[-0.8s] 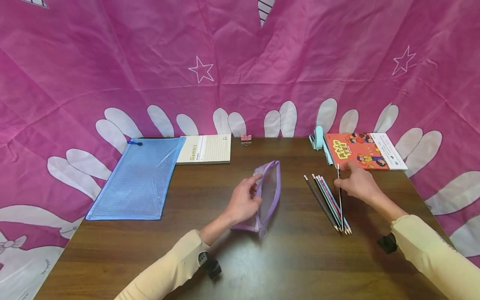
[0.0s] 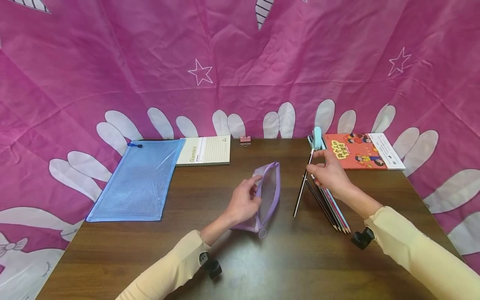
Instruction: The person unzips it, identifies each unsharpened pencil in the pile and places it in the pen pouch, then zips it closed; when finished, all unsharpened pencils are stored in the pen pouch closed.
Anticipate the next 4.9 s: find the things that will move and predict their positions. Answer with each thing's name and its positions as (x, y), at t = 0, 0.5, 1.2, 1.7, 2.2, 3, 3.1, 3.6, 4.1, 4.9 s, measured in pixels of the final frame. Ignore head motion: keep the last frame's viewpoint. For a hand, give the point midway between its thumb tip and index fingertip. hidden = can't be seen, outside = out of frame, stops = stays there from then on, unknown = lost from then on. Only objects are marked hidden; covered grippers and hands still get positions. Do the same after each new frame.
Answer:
purple mesh pen pouch: (263, 199) (263, 199) (263, 198) (262, 199) (264, 198) (257, 200) (253, 200) (254, 195) (251, 197) (259, 194)
dark unsharpened pencil: (303, 183) (281, 183) (270, 189) (267, 190) hidden hidden hidden hidden hidden hidden
left hand: (257, 188) (257, 188) (257, 187) (258, 186) (256, 186) (251, 191) (249, 191) (219, 203) stops
right hand: (309, 162) (289, 162) (275, 171) (269, 175) (275, 173) (280, 183) (281, 183) (285, 180) (274, 190) (215, 208)

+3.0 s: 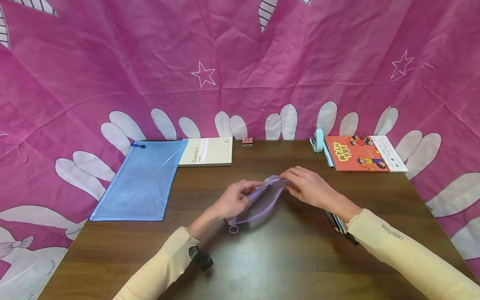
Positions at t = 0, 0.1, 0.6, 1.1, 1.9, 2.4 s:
left hand: (253, 192) (251, 191) (221, 203) stops
right hand: (282, 184) (283, 184) (286, 182) (276, 191) (217, 208) unknown

